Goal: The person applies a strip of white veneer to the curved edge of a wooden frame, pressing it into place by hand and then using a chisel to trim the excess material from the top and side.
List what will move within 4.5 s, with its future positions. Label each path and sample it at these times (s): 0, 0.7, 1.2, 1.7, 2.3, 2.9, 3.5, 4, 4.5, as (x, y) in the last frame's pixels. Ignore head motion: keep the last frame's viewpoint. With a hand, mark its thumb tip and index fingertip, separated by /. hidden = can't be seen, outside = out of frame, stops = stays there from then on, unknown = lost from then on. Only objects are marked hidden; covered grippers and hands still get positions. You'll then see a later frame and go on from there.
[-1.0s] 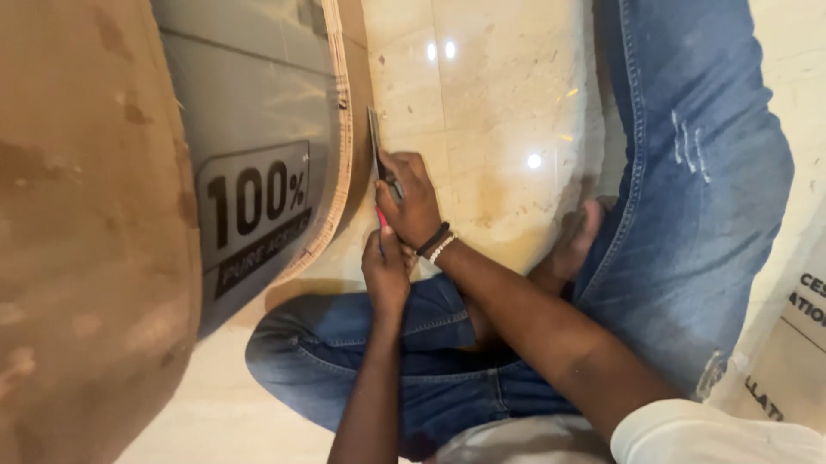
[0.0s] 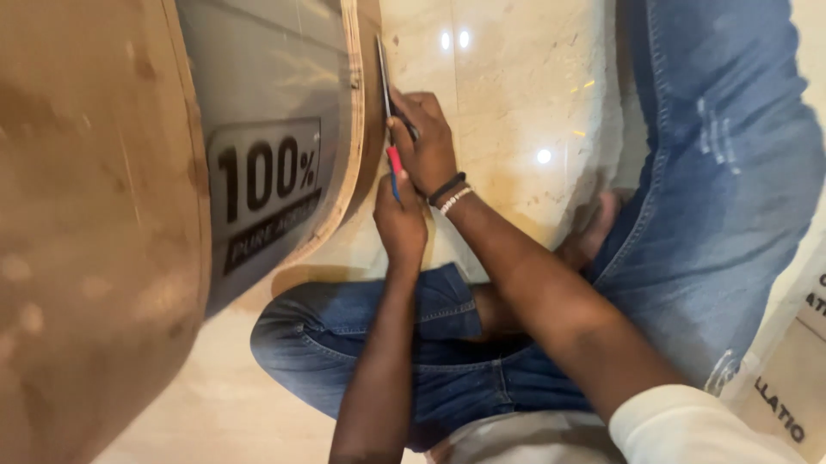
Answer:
flat metal file with red and blue handle: (388, 126) (391, 147) (393, 126) (386, 156) (389, 131) (379, 144) (381, 149) (394, 144) (404, 152)
left hand: (403, 183)/(408, 191) (400, 193)/(411, 205) (400, 175)/(400, 173) (396, 200)/(403, 212) (397, 179)/(396, 183) (389, 190)/(393, 203) (394, 197)/(402, 209) (402, 201)/(414, 203) (410, 201)/(426, 207)
right hand: (394, 123)/(394, 89) (393, 143)/(394, 112) (400, 124)/(398, 96) (384, 151)/(390, 130) (393, 124)/(399, 104) (378, 139)/(385, 118) (380, 142)/(384, 119) (396, 50)/outside (418, 120)/(410, 84)

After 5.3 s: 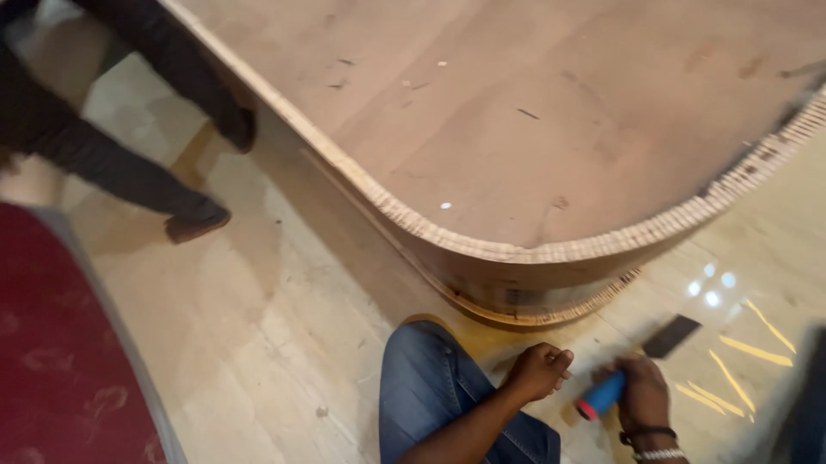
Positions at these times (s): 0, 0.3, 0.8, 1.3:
left hand: (570, 354)/(564, 364) (574, 342)/(566, 356) (578, 337)/(580, 343) (579, 336)/(582, 343)
right hand: (631, 359)/(625, 359) (625, 363)/(620, 364) (609, 356)/(610, 357) (611, 355)/(612, 358)

